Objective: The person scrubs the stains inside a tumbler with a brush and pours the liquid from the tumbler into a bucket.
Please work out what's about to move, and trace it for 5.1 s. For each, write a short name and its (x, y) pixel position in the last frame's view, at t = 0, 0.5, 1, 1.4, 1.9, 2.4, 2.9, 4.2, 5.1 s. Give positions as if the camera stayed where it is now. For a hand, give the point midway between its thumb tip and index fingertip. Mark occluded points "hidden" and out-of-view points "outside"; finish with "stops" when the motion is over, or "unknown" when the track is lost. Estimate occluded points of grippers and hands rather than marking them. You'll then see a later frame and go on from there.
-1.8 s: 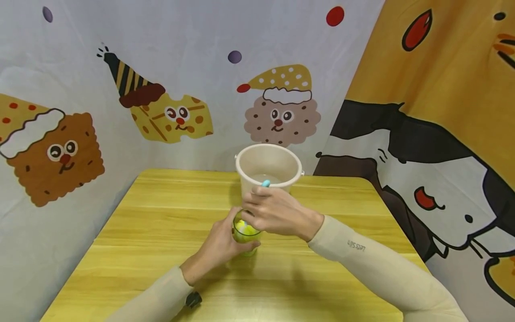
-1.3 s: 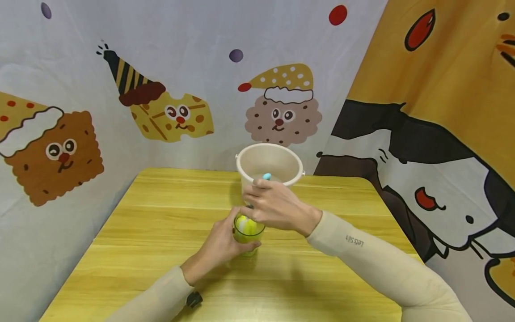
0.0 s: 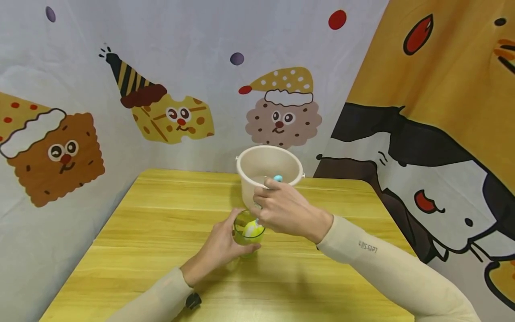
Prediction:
right hand: (261, 215) (263, 216) (259, 215) (255, 212) (250, 211) (250, 207) (254, 204) (262, 212) (263, 214)

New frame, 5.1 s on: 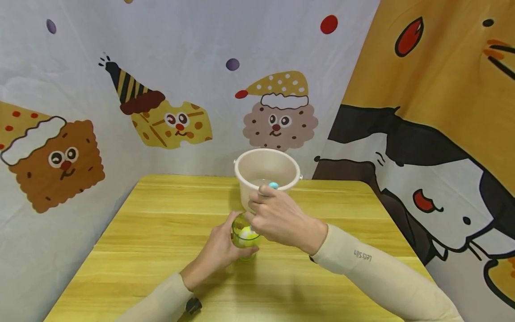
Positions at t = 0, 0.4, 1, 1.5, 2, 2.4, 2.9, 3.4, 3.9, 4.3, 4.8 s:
right hand: (260, 215) (257, 213) (254, 213) (251, 211) (249, 209) (248, 209) (250, 208) (253, 206) stops

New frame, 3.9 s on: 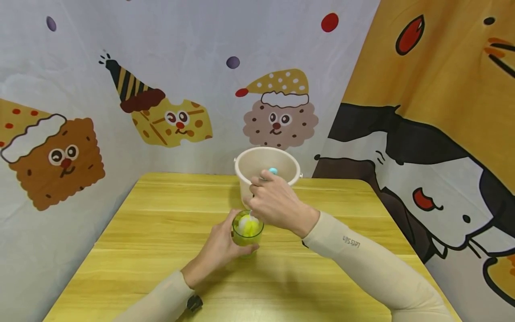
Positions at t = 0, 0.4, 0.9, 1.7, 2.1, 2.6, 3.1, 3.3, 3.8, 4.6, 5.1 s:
right hand: (254, 204) (255, 207) (257, 206) (258, 213) (258, 218) (261, 219) (260, 212) (260, 209) (261, 207) (261, 208) (260, 213)

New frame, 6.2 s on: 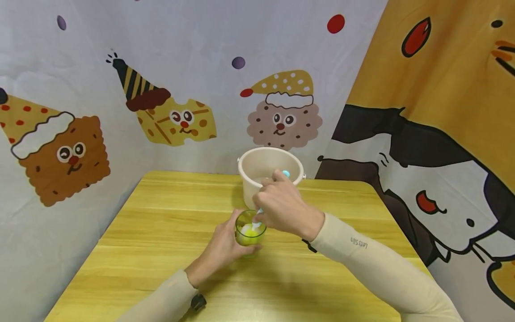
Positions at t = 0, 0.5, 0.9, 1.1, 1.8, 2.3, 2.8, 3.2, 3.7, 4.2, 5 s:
yellow sponge brush with blue handle: (255, 227) (252, 224) (252, 221) (253, 221) (257, 226) (258, 227) (259, 225) (262, 221) (266, 221) stops
right hand: (257, 216) (255, 213) (256, 208) (258, 207) (264, 212) (262, 216) (264, 216) (271, 212) (277, 213) (281, 214) (283, 216)

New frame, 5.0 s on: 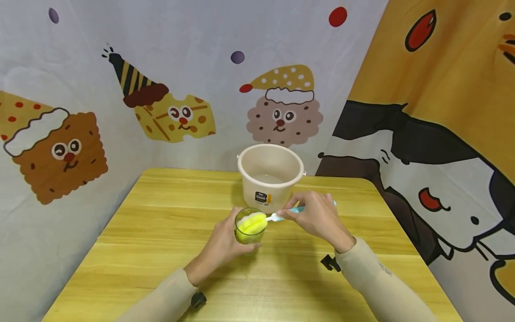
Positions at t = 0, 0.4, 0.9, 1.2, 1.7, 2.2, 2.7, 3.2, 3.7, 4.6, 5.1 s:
yellow sponge brush with blue handle: (269, 218) (270, 219) (269, 217) (269, 216) (272, 211) (281, 211) (286, 214) (292, 215) (300, 216) (309, 218) (309, 220)
right hand: (283, 215) (285, 215) (284, 214) (282, 210) (285, 206) (297, 207) (304, 214) (309, 219) (315, 222) (323, 229) (322, 230)

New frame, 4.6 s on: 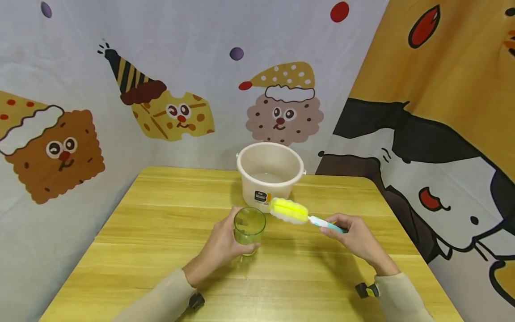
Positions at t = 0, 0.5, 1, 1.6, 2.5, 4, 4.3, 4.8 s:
yellow sponge brush with blue handle: (310, 218) (309, 220) (314, 222) (319, 218) (325, 210) (322, 215) stops
right hand: (324, 229) (323, 230) (329, 235) (334, 233) (340, 225) (335, 231) stops

